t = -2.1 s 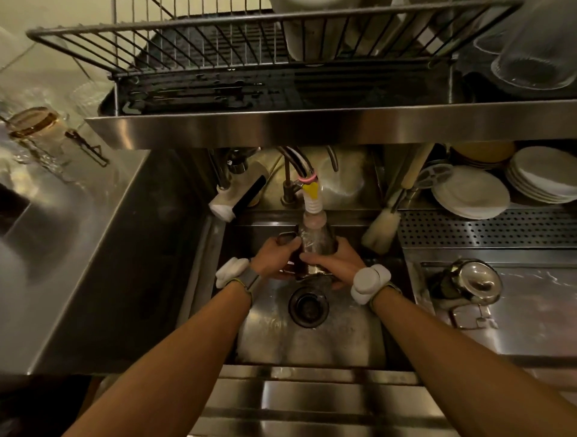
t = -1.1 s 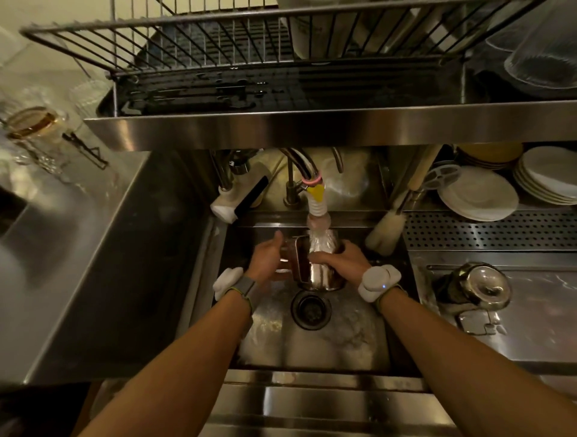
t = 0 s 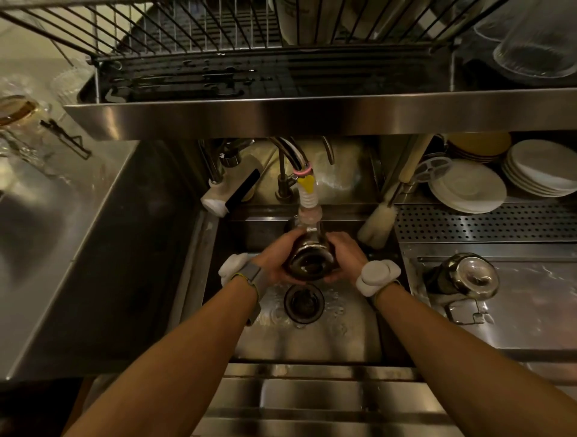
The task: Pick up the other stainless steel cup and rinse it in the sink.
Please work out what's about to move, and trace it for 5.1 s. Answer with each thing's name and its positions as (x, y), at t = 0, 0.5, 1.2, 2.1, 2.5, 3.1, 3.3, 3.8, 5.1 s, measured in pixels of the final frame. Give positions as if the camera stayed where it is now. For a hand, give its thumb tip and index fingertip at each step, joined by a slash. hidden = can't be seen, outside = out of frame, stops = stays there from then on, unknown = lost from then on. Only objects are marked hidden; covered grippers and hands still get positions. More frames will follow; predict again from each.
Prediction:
stainless steel cup with handle: (310, 253) (301, 250) (303, 247) (304, 242) (304, 242) (304, 239) (304, 233) (309, 240) (306, 246)
left hand: (307, 227)/(314, 245) (310, 241)/(304, 247) (270, 230)/(274, 243) (302, 230)/(302, 233) (315, 239)/(312, 235) (321, 228)/(308, 222) (310, 213)/(295, 221) (295, 215)/(314, 232) (309, 235)/(309, 233)
right hand: (326, 233)/(322, 236) (319, 242)/(311, 236) (320, 224)/(300, 231) (332, 222)/(332, 230) (338, 217)/(325, 227) (324, 223)/(321, 221) (313, 220)/(311, 217) (299, 234)/(321, 224) (306, 226)/(320, 231)

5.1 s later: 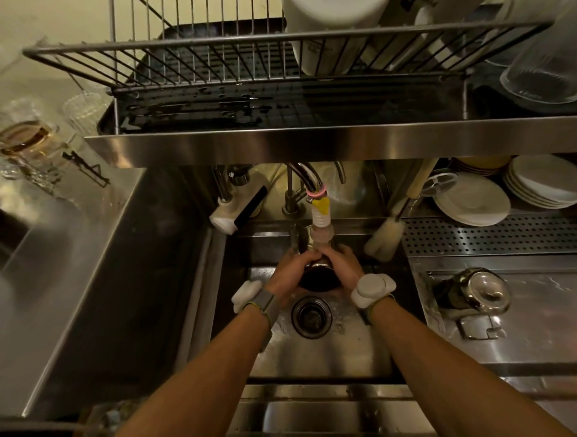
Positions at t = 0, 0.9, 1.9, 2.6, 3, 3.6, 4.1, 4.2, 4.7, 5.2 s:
stainless steel cup with handle: (316, 263) (315, 260) (331, 257) (320, 261) (321, 262) (322, 261) (324, 265) (326, 269) (331, 278) (319, 285)
left hand: (320, 253)/(319, 250) (283, 235)/(307, 275) (282, 241)/(284, 262) (282, 184)/(262, 178) (274, 181)/(262, 180) (272, 187)/(258, 168) (272, 189)/(253, 162) (273, 191)/(256, 164) (272, 194)/(257, 164) (305, 252)/(321, 270)
right hand: (316, 243)/(329, 246) (304, 281)/(322, 242) (312, 270)/(336, 237) (307, 276)/(326, 231) (305, 280)/(327, 237) (307, 276)/(330, 235) (309, 280)/(332, 238) (311, 284)/(333, 243) (316, 289)/(343, 252) (313, 273)/(326, 260)

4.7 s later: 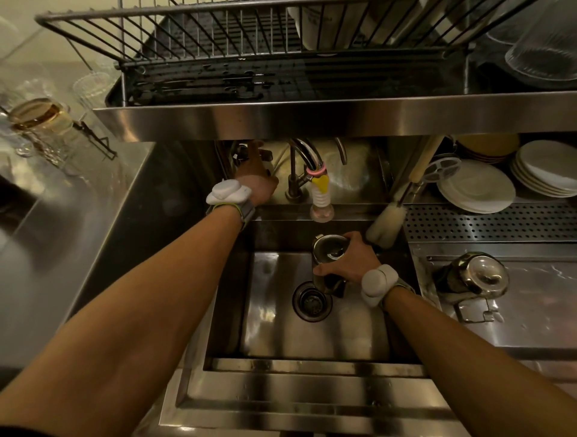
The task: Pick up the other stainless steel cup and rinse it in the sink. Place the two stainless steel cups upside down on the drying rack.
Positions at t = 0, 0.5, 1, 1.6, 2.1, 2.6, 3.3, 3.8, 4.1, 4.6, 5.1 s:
stainless steel cup with handle: (331, 259) (318, 266) (316, 249) (313, 271) (312, 266) (308, 264) (330, 263) (377, 279) (486, 245) outside outside
stainless steel cup with handle: (474, 277) (474, 277) (474, 277) (474, 277) (474, 277) (474, 277) (474, 277) (474, 277) (474, 277) (474, 277) (501, 251)
left hand: (274, 176)/(260, 146) (306, 234)/(321, 252) (304, 228)/(316, 231) (306, 240)/(321, 258) (329, 288)/(304, 246) (307, 290)/(314, 239) (331, 304)/(332, 242) (339, 299)/(333, 273) (434, 281)/(412, 272) (570, 305)/(491, 242) (547, 277)/(507, 223)
right hand: (315, 269)/(343, 236) (313, 254)/(326, 242) (322, 240)/(320, 229) (318, 254)/(307, 262) (321, 245)/(310, 260) (322, 266)/(321, 239) (326, 289)/(330, 228) (379, 308)/(384, 244) (484, 271)/(498, 186) outside (572, 285)/outside

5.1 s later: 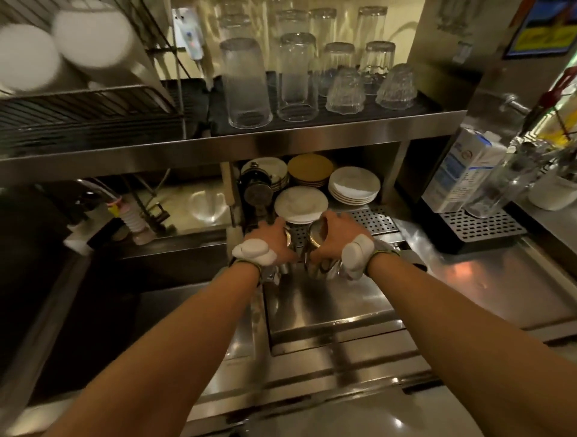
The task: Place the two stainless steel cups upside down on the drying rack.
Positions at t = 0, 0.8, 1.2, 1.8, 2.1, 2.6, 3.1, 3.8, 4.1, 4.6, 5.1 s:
stainless steel cup with handle: (320, 243) (177, 292) (184, 288) (197, 297) (193, 297) (178, 261) (180, 302) (62, 251) outside outside outside
stainless steel cup with handle: (280, 245) (129, 302) (136, 294) (145, 305) (138, 305) (130, 267) (135, 305) (6, 257) outside outside outside
left hand: (302, 257)/(283, 224) (139, 311)/(130, 280) (144, 305)/(135, 279) (150, 316)/(149, 287) (148, 309)/(140, 287) (137, 280)/(122, 255) (139, 321)/(138, 291) outside/(3, 208) outside outside outside
right hand: (310, 259)/(321, 218) (166, 313)/(183, 273) (172, 310)/(189, 273) (185, 318)/(197, 280) (181, 315)/(197, 280) (170, 282)/(187, 245) (175, 323)/(187, 283) (44, 286)/(50, 207) outside outside outside

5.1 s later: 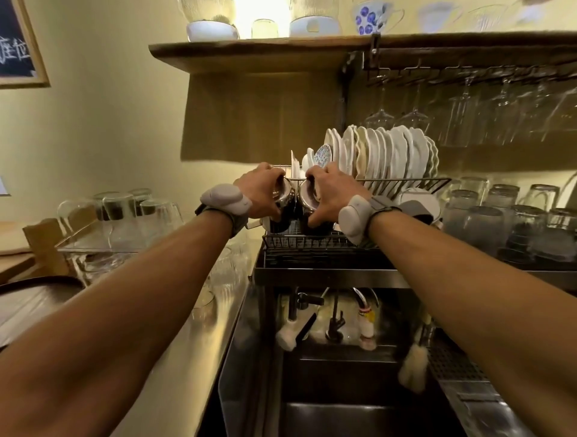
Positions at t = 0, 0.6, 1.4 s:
stainless steel cup with handle: (315, 204) (313, 218) (320, 217)
stainless steel cup with handle: (281, 203) (282, 215) (290, 217)
left hand: (282, 219)/(282, 184) (289, 233)/(282, 193) (302, 224)/(291, 188)
right hand: (308, 225)/(308, 176) (303, 234)/(310, 197) (307, 228)/(317, 194)

